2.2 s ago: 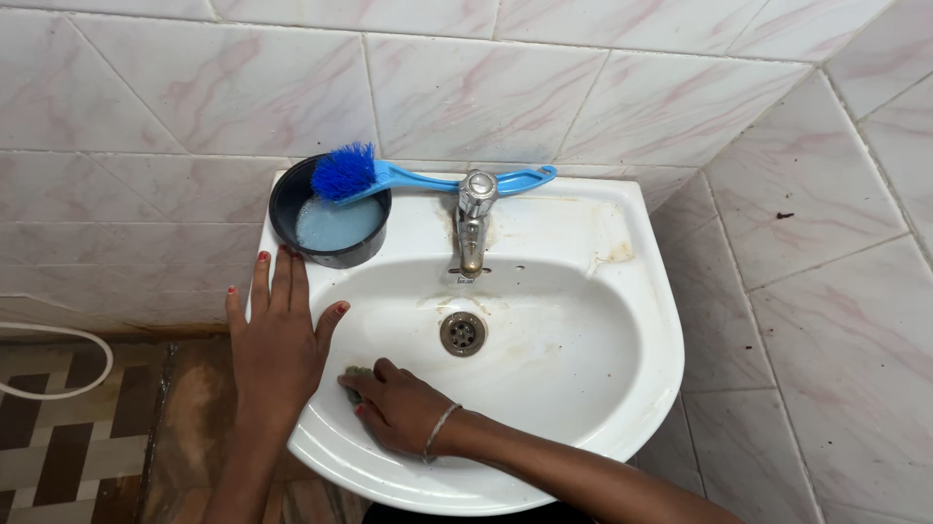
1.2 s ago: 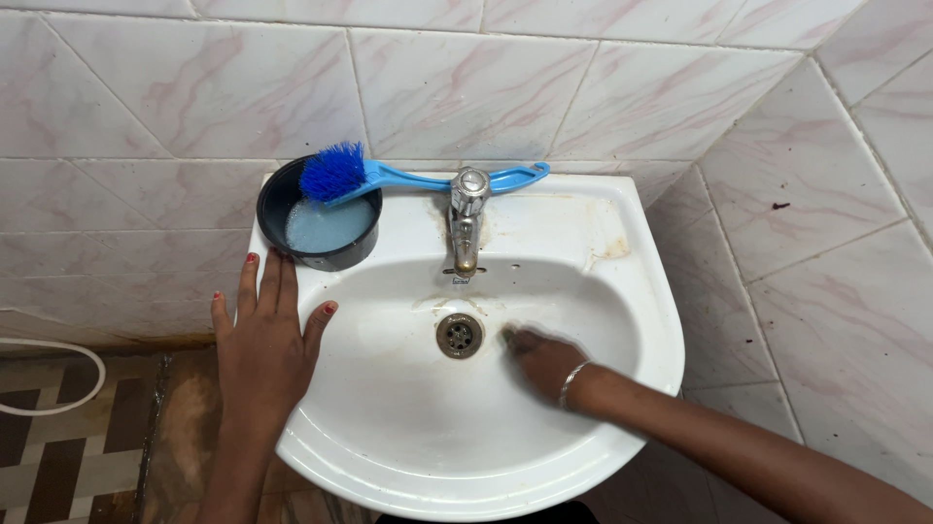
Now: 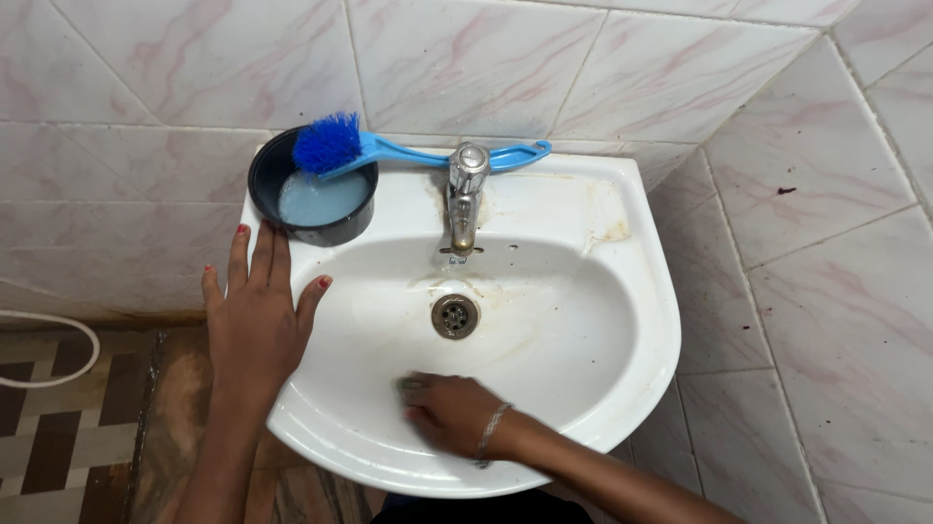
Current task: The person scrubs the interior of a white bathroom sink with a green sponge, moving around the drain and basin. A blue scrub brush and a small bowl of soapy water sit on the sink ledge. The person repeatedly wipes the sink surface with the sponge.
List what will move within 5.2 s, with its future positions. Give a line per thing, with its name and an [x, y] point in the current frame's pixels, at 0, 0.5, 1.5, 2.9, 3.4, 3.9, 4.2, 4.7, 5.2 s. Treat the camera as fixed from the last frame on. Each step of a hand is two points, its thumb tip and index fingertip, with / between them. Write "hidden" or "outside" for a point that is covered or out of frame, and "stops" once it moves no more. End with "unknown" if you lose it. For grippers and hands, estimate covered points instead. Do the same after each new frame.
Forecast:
green scrubbing rag: [410, 386] [542, 331] [368, 395] [488, 347] [446, 291] [402, 367] [514, 328] [357, 357] [489, 332]
left hand: [326, 279]/[278, 231] [328, 287]/[274, 229] [330, 293]/[279, 236] [332, 294]/[283, 237] [330, 296]/[280, 237] [329, 297]/[279, 236] [328, 295]/[279, 236] [339, 297]/[279, 238] [356, 325]/[301, 258]
right hand: [414, 417]/[427, 419] [542, 362]/[540, 338] [394, 426]/[369, 407] [481, 397]/[485, 381] [475, 325]/[446, 304] [417, 402]/[411, 397] [519, 351]/[499, 335] [397, 398]/[375, 383] [500, 368]/[494, 343]

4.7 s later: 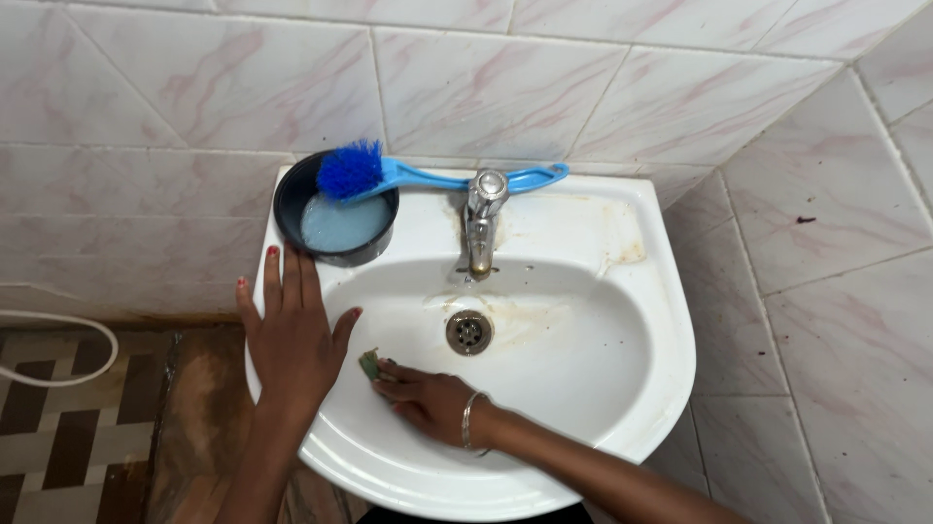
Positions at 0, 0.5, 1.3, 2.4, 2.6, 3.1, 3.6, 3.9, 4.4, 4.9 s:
green scrubbing rag: [372, 365] [500, 339] [449, 349] [524, 404] [571, 381] [607, 360] [628, 250] [604, 231] [594, 196] [575, 212]
left hand: [355, 308]/[297, 251] [372, 337]/[319, 271] [464, 281]/[442, 217] stops
right hand: [411, 406]/[389, 391] [511, 376]/[505, 350] [450, 394]/[445, 373] [553, 428]/[552, 422] [591, 394]/[573, 380] [624, 381]/[607, 357] [647, 265]/[638, 244] [623, 246]/[613, 227] [603, 209]/[597, 192] [589, 228]/[578, 207]

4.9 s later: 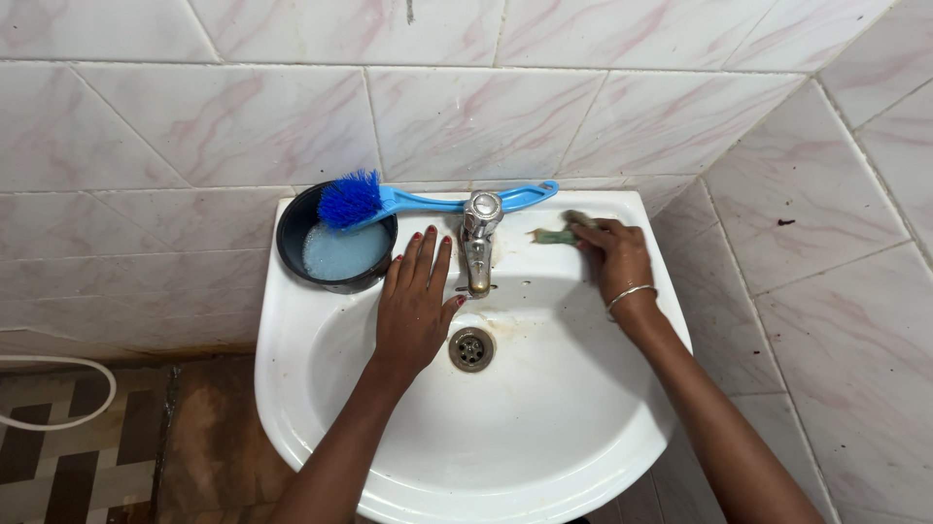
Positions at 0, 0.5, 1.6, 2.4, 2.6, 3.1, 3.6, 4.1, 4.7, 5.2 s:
green scrubbing rag: [569, 230] [587, 235] [577, 219] [585, 221] [542, 226] [622, 269] [564, 223] [631, 276] [618, 226] [661, 293]
right hand: [582, 245]/[571, 225] [596, 247]/[589, 231] [584, 236]/[577, 223] [591, 235]/[589, 218] [558, 248]/[548, 227] [637, 297]/[630, 270] [567, 236]/[562, 218] [644, 302]/[637, 276] [631, 251]/[624, 228] [666, 311]/[662, 289]

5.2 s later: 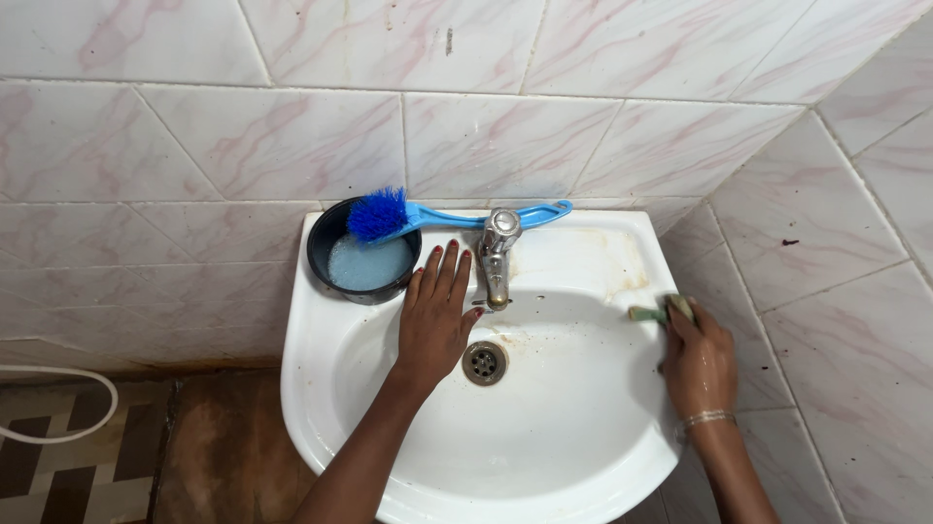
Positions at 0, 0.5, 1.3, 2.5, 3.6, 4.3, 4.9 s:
green scrubbing rag: [668, 309] [562, 232] [522, 242] [548, 290] [560, 238] stops
left hand: [480, 311]/[465, 253] [478, 311]/[465, 254] [476, 312]/[465, 254] [478, 312]/[466, 255] [482, 312]/[465, 253] [482, 280]/[463, 231] [523, 222]/[517, 204]
right hand: [674, 326]/[669, 305] [577, 245]/[567, 224] [535, 266]/[523, 246] [556, 298]/[546, 275] [543, 255]/[552, 241] [539, 243]/[546, 239] [539, 241]/[548, 241]

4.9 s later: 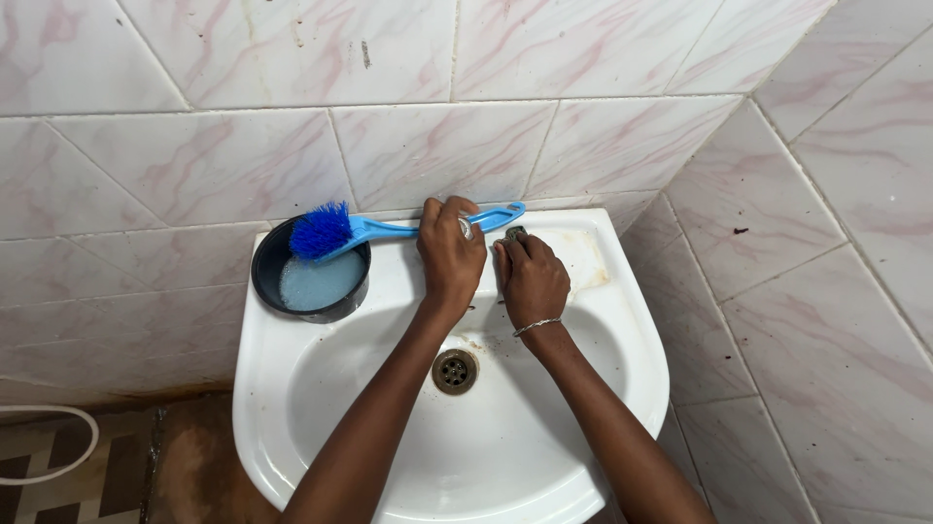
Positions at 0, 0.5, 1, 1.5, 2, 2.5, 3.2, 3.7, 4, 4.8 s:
green scrubbing rag: [516, 236] [513, 233] [515, 236] [505, 237] [563, 235] [538, 235] [603, 255] [557, 285] [580, 245] [600, 261]
left hand: [479, 228]/[471, 209] [479, 239]/[483, 238] [485, 245]/[481, 213] [430, 309]/[428, 270] [431, 330]/[430, 272] [434, 325]/[429, 268] stops
right hand: [498, 246]/[508, 245] [498, 247]/[505, 244] [499, 250]/[506, 244] [489, 256]/[492, 244] [549, 247]/[551, 237] [537, 255]/[527, 240] [608, 282]/[600, 255] [569, 313]/[551, 292] [581, 261]/[569, 246] [604, 267]/[610, 241]

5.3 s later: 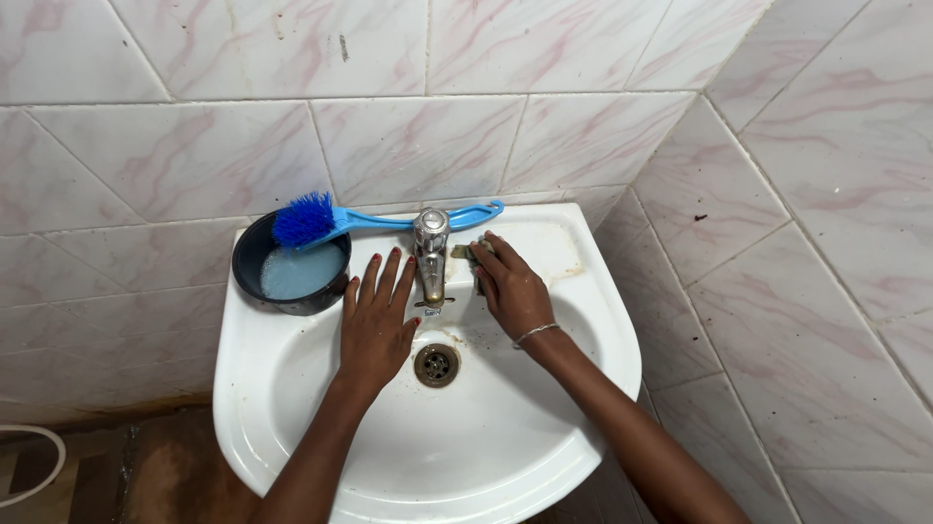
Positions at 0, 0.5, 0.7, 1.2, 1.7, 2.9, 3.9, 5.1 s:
green scrubbing rag: [475, 256] [493, 240] [485, 238] [604, 323] [563, 237] [535, 261] [579, 184] [548, 246]
right hand: [491, 267]/[487, 244] [497, 261]/[493, 235] [495, 257]/[483, 231] [610, 363]/[606, 322] [558, 254]/[563, 228] [537, 257]/[548, 236] [601, 200]/[584, 161] [526, 268]/[550, 225]

